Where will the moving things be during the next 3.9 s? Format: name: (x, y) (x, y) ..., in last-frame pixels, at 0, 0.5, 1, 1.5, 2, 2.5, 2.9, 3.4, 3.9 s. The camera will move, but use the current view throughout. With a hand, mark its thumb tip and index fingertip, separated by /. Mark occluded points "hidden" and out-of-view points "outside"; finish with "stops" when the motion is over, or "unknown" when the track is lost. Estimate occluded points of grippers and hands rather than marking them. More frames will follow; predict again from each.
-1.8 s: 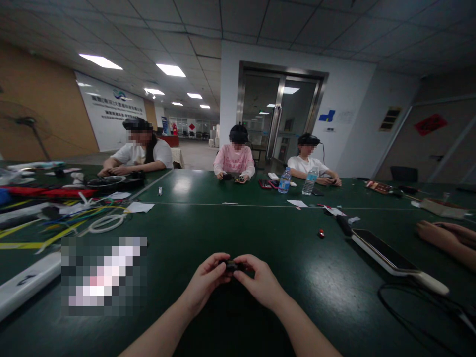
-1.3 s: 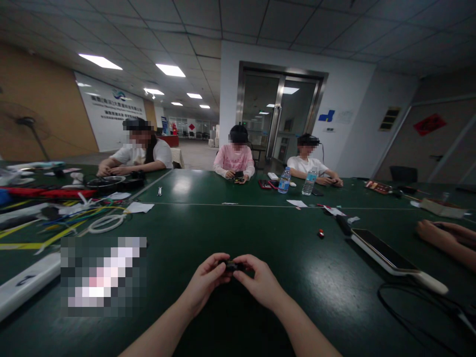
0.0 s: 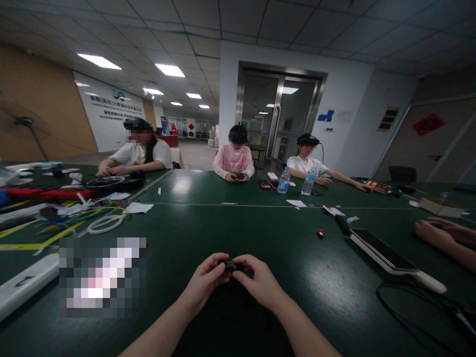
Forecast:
left hand: (226, 264)/(227, 258) (226, 265)/(227, 257) (226, 265)/(228, 257) (226, 265)/(227, 257) (226, 264)/(228, 258) (223, 263)/(221, 246) (223, 263)/(222, 247) (224, 263)/(221, 246) (226, 264)/(226, 253)

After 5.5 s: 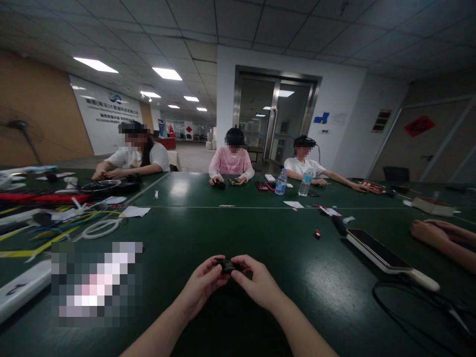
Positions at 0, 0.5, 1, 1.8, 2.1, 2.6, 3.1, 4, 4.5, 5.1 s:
left hand: (222, 266)/(224, 258) (223, 267)/(225, 258) (222, 267)/(224, 258) (223, 267)/(225, 258) (224, 269)/(225, 257) (225, 271)/(226, 258) (227, 274)/(228, 261) (228, 275)/(227, 261) stops

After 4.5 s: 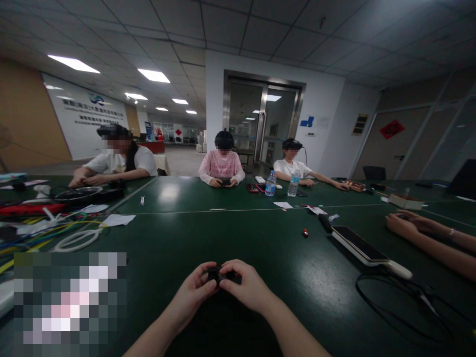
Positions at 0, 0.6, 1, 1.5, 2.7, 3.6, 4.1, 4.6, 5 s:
tiny gray square component: hidden hidden hidden hidden hidden hidden hidden (240, 247) (251, 240)
right hand: (222, 284)/(219, 276) (222, 285)/(219, 274) (222, 285)/(219, 275) (222, 286)/(219, 275) (222, 282)/(220, 269) (222, 284)/(219, 275) (226, 274)/(223, 267) (243, 248)/(243, 243) (256, 241)/(255, 235)

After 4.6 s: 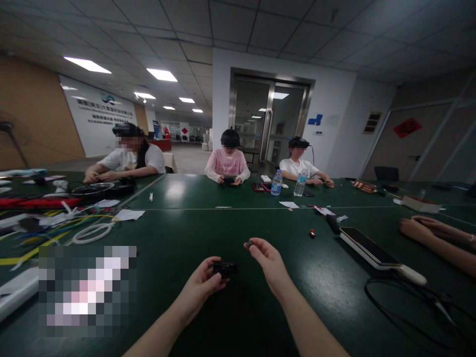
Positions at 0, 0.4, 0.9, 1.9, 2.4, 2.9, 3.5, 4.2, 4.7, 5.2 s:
tiny gray square component: (246, 245) (257, 238) (260, 237) (256, 239) (246, 246) (229, 263) hidden hidden hidden (225, 269)
right hand: (249, 246)/(249, 241) (262, 239)/(261, 234) (264, 238)/(263, 234) (260, 241)/(259, 236) (249, 248)/(248, 242) (231, 268)/(229, 260) (228, 283)/(223, 268) (230, 282)/(224, 267) (230, 282)/(223, 267) (230, 279)/(226, 264)

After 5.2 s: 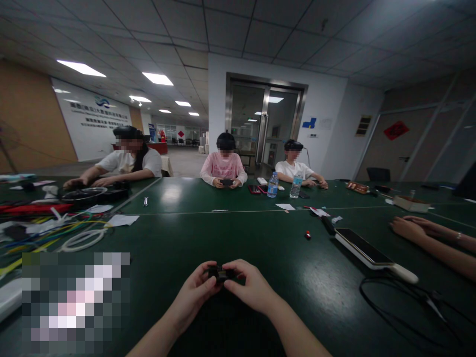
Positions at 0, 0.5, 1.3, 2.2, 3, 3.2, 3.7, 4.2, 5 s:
left hand: (217, 277)/(217, 264) (216, 277)/(216, 264) (216, 277)/(217, 262) (221, 281)/(220, 266) (216, 290)/(221, 273) (215, 291)/(221, 274) (216, 288)/(221, 273) (215, 293)/(221, 271) (220, 287)/(222, 266)
right hand: (226, 284)/(222, 268) (225, 284)/(222, 268) (228, 282)/(223, 265) (230, 281)/(226, 264) (228, 287)/(223, 271) (227, 290)/(222, 273) (227, 290)/(222, 274) stops

